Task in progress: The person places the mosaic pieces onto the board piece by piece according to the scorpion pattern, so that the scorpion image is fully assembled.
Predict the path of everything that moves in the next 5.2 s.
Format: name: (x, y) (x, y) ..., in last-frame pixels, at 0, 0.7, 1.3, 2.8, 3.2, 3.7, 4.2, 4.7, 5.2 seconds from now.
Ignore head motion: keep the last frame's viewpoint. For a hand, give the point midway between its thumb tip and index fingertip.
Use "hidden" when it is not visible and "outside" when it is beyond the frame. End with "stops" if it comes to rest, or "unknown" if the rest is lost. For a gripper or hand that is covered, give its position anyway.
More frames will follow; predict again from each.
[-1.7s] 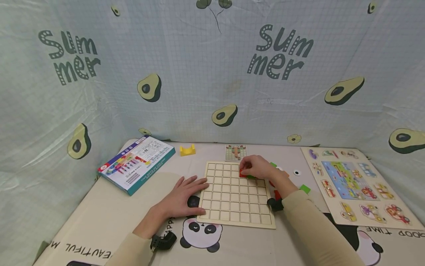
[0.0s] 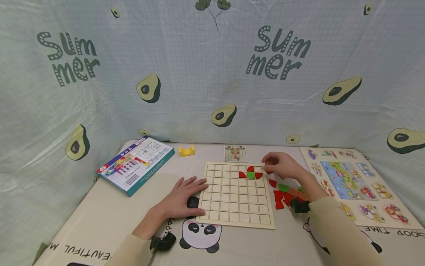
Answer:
round white eye mosaic piece: (296, 173) (296, 173) (296, 173) (295, 172) (292, 169) (280, 165) (264, 161) (252, 162) (245, 165)
right hand: (260, 165) (280, 165) (289, 170) (290, 170) (287, 166) (278, 163) (261, 160) (250, 161) (242, 163)

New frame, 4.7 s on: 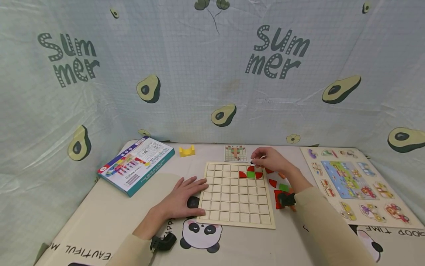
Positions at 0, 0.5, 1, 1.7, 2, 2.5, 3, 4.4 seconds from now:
round white eye mosaic piece: (252, 162) (245, 164) (242, 166) stops
right hand: (250, 161) (242, 163) (240, 164) (238, 165) (238, 164) (241, 161) (249, 162) (277, 168)

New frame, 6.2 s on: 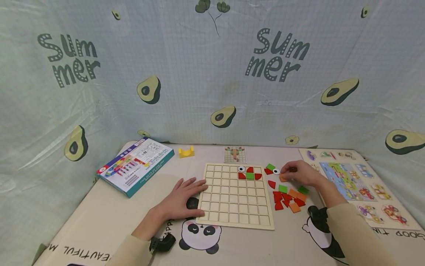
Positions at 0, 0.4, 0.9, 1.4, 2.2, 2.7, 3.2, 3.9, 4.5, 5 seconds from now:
orange square mosaic piece: (284, 178) (279, 175) (267, 170) (251, 168) (237, 172) (234, 175) stops
right hand: (278, 175) (274, 171) (262, 166) (247, 166) (233, 169) (230, 171) (230, 172) (239, 170) (255, 173) (263, 178)

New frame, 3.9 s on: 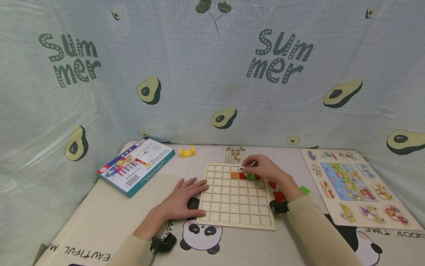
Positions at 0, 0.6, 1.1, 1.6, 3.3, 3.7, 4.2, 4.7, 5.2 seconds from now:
red quarter-circle mosaic piece: (272, 184) (272, 184) (272, 184) (273, 183) (261, 173) (250, 171) (239, 171) (229, 172) (225, 173)
right hand: (240, 170) (255, 173) (264, 178) (267, 183) (256, 174) (245, 172) (235, 171) (226, 171) (222, 172)

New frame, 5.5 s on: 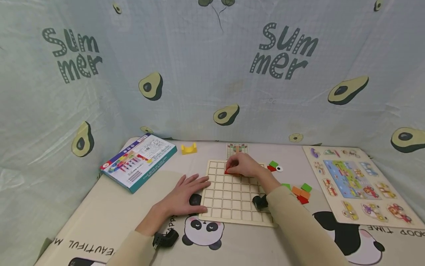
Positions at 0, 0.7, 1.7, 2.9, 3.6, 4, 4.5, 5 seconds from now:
round white eye mosaic piece: (280, 168) (280, 168) hidden (279, 167) (280, 167) (275, 163) (256, 160) (239, 160)
right hand: (224, 170) (226, 167) (258, 158) (276, 168) (276, 169) (272, 165) (253, 162) (236, 162)

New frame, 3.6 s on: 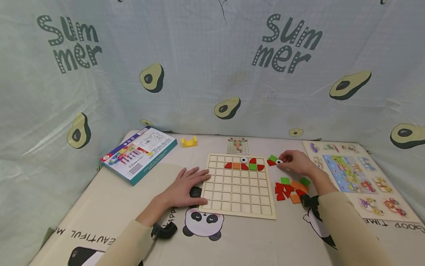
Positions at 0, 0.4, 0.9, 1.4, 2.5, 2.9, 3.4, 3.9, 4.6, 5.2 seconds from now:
round white eye mosaic piece: (280, 162) (275, 158) (257, 154) (240, 154) (228, 157) stops
right hand: (276, 163) (272, 160) (253, 157) (237, 156) (225, 159) (225, 159) (227, 158) (236, 154) (255, 153) (270, 161)

